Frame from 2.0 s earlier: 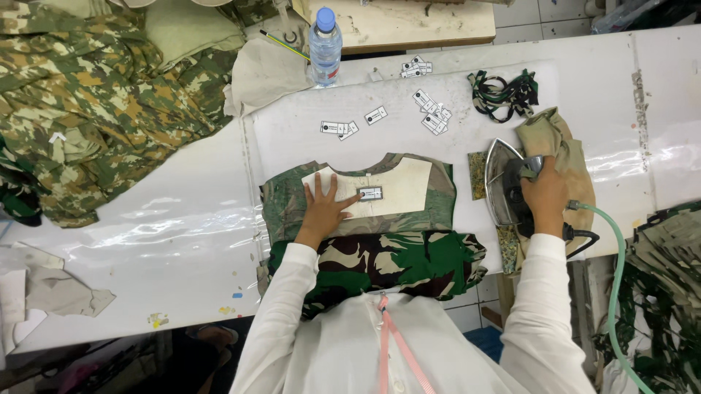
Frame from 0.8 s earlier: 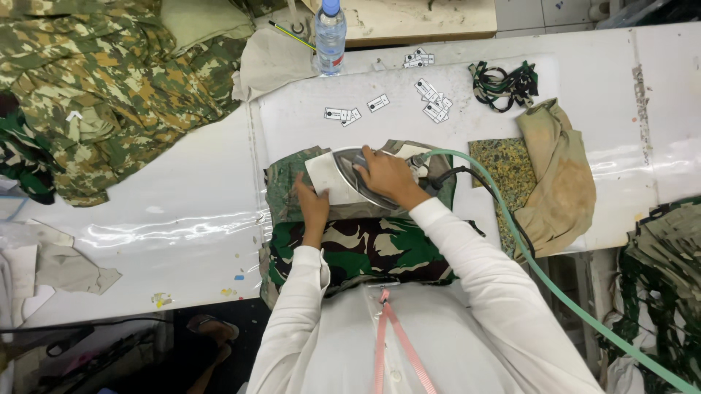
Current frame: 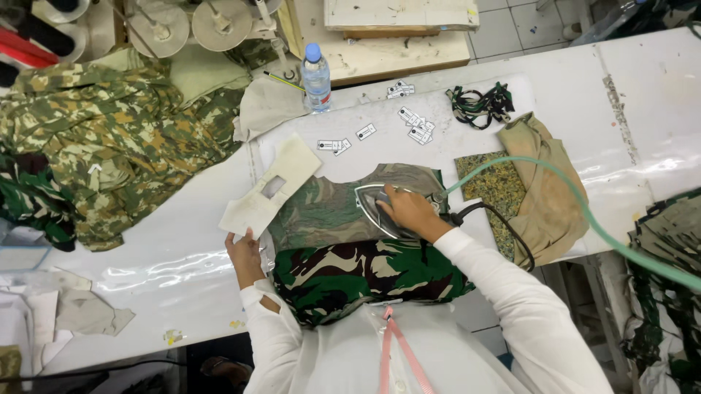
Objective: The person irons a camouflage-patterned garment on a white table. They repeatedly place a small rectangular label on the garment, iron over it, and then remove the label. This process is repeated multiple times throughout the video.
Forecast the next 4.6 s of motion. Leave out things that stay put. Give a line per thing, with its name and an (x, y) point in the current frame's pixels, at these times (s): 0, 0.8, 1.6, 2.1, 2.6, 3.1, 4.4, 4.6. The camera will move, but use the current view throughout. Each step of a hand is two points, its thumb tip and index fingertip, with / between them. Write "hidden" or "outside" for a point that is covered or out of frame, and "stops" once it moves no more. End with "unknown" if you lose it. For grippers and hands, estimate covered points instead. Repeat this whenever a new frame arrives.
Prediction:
steam iron with green hose: (399, 212) (516, 188) stops
cream neckline template with window: (273, 188) (280, 159) (280, 159) (280, 159) (280, 159) (280, 159) (277, 169) (275, 160)
camouflage garment panel: hidden (371, 272) (376, 276) (371, 251) (363, 200) (354, 179) (347, 180) (347, 180)
left hand: (250, 230)/(230, 230) (326, 311)/(332, 297) (336, 294)/(333, 299) (343, 262)/(346, 256) (320, 186)/(304, 171) (349, 206)/(343, 182) (246, 186)/(221, 203) (235, 185)/(229, 185)
right hand: (380, 206)/(387, 193) (421, 287)/(425, 280) (444, 267)/(441, 272) (452, 242)/(431, 231) (404, 177)/(408, 169) (379, 193)/(371, 174) (374, 192)/(367, 175) (389, 180)/(396, 159)

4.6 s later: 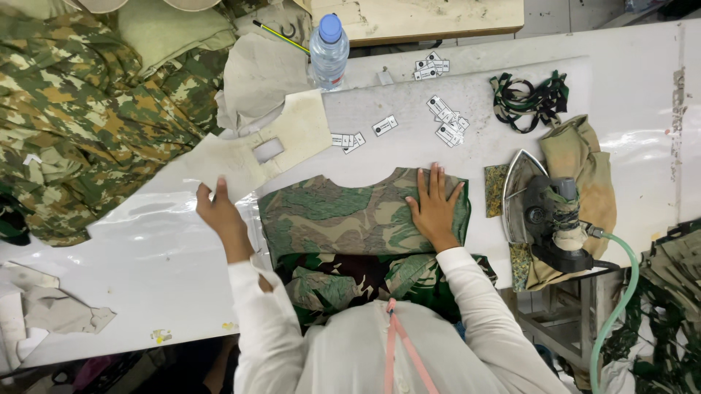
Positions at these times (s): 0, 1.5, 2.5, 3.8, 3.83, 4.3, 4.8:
cream neckline template with window: (267, 149) (366, 206) stops
small white label: (341, 140) (341, 140) (341, 140) (341, 140) (341, 140) (341, 140) (356, 142)
left hand: (219, 185)/(212, 183) (342, 220)/(337, 194) (346, 224)/(337, 193) stops
right hand: (406, 195)/(417, 169) (396, 203)/(406, 184) (396, 202)/(407, 184) (396, 203)/(409, 186) (396, 203)/(409, 186) (396, 192)/(405, 184) (361, 150)/(362, 134)

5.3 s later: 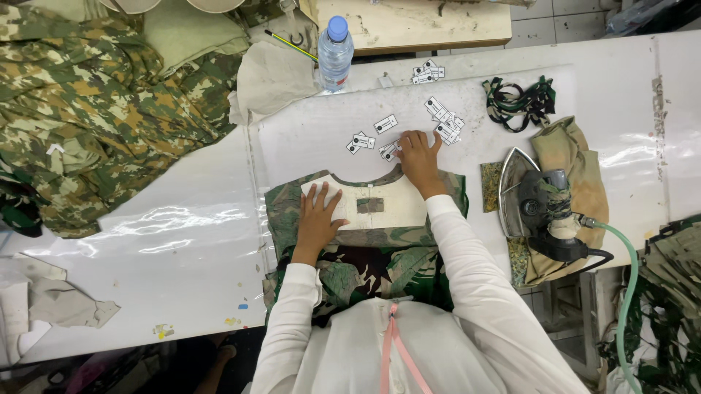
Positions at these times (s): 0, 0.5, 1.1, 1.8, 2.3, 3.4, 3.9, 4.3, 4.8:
steam iron with green hose: (542, 204) (542, 204) (542, 204) (417, 208) (387, 211) (531, 202) stops
cream neckline template with window: (369, 204) (369, 203) (368, 202) (362, 205) (348, 208) (302, 154) stops
camouflage garment panel: hidden hidden hidden hidden hidden (376, 280) (384, 283) (380, 225) (369, 217)
small white label: (391, 150) (367, 203) (368, 206) (367, 206) hidden (374, 214) (374, 214) hidden hidden
left hand: (349, 221)/(340, 192) (346, 222)/(350, 198) (345, 223)/(359, 205) (346, 224)/(360, 206) (336, 211)/(318, 186) (340, 236)/(341, 226) (320, 283)/(328, 271) (312, 206)/(304, 208) (365, 237)/(370, 218)
right hand: (397, 151)/(401, 144) (373, 200)/(373, 200) (466, 185)/(491, 168) (416, 218)/(414, 192) (366, 204)/(380, 193) (402, 290)/(391, 256) (443, 258)/(445, 261) (446, 195)/(457, 195) (415, 198)/(416, 184)

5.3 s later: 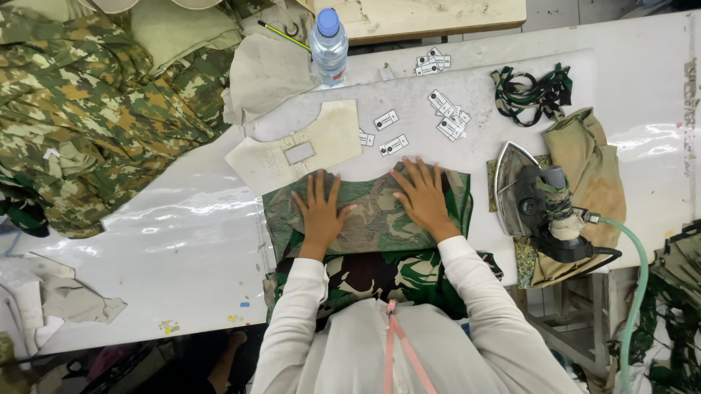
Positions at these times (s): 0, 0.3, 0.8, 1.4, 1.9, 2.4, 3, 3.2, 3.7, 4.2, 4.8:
cream neckline template with window: (299, 151) (299, 151) (299, 149) (366, 200) stops
left hand: (354, 206)/(339, 175) (336, 214)/(286, 175) (261, 171)/(249, 163) (318, 198)/(295, 188) (349, 212)/(335, 184) (346, 213)/(333, 181) (348, 216)/(334, 184) (347, 217)/(334, 183) (345, 225)/(339, 186) stops
right hand: (393, 191)/(390, 169) (395, 191)/(394, 167) (378, 233)/(366, 211) (405, 192)/(403, 174) (394, 198)/(399, 176) (391, 199)/(398, 176) (394, 196)/(400, 176) (395, 196)/(400, 176) (398, 196)/(402, 176) (397, 198)/(402, 178) (394, 140)/(404, 131)

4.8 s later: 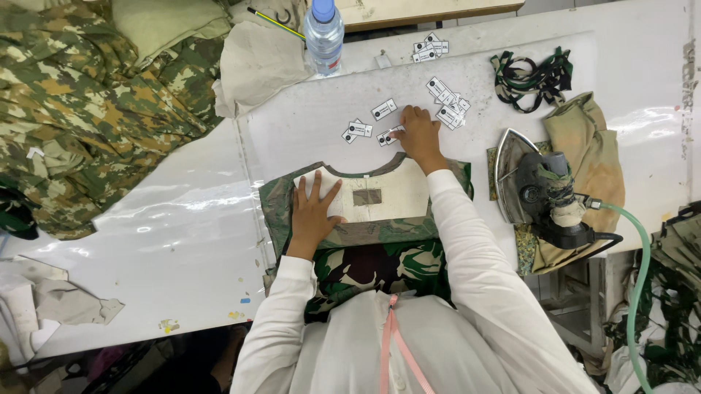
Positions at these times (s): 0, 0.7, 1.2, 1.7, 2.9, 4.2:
steam iron with green hose: (541, 189) (541, 189) (541, 189) (541, 189) (545, 191) (372, 198)
cream neckline template with window: (367, 196) (367, 194) (366, 194) (366, 193) (366, 193) (341, 197)
small white label: (391, 135) (400, 123) stops
small white label: (450, 117) (450, 117) (446, 112) (418, 137) (365, 199) hidden
left hand: (344, 220)/(340, 182) (343, 219)/(339, 181) (343, 219)/(338, 182) (342, 220)/(344, 185) (342, 220)/(355, 194) (316, 215)/(287, 199)
right hand: (394, 133)/(403, 123) (401, 132)/(404, 116) (413, 128)/(420, 111) (410, 136)/(409, 138) (490, 167)/(525, 149) (350, 200)/(358, 181)

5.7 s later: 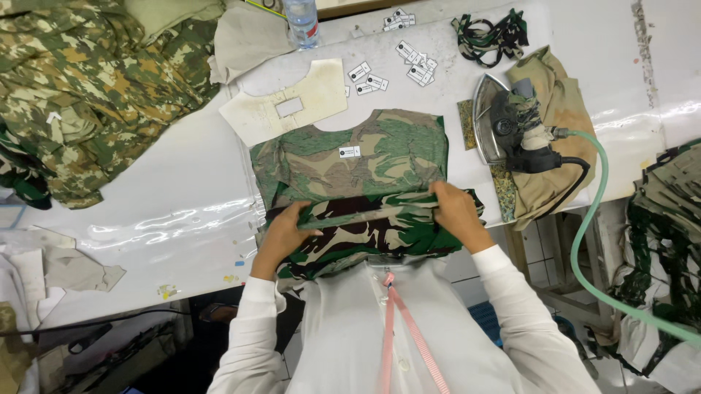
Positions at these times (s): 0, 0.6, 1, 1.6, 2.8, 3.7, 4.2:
cream neckline template with window: (289, 106) (289, 106) (289, 106) (289, 106) (343, 143) stops
camouflage garment panel: (367, 213) (357, 162) (352, 164) (352, 161) (348, 174) stops
left hand: (319, 234)/(310, 203) (288, 145)/(272, 127) (373, 185)/(375, 188) (319, 151)/(310, 129) (300, 150)/(273, 135) (330, 160)/(317, 131) (331, 160)/(317, 132)
right hand: (438, 205)/(434, 193) (436, 128)/(423, 117) (393, 128)/(394, 122) (378, 141)/(372, 122) (381, 139)/(383, 117) (373, 139)/(376, 118) (374, 139)/(377, 120)

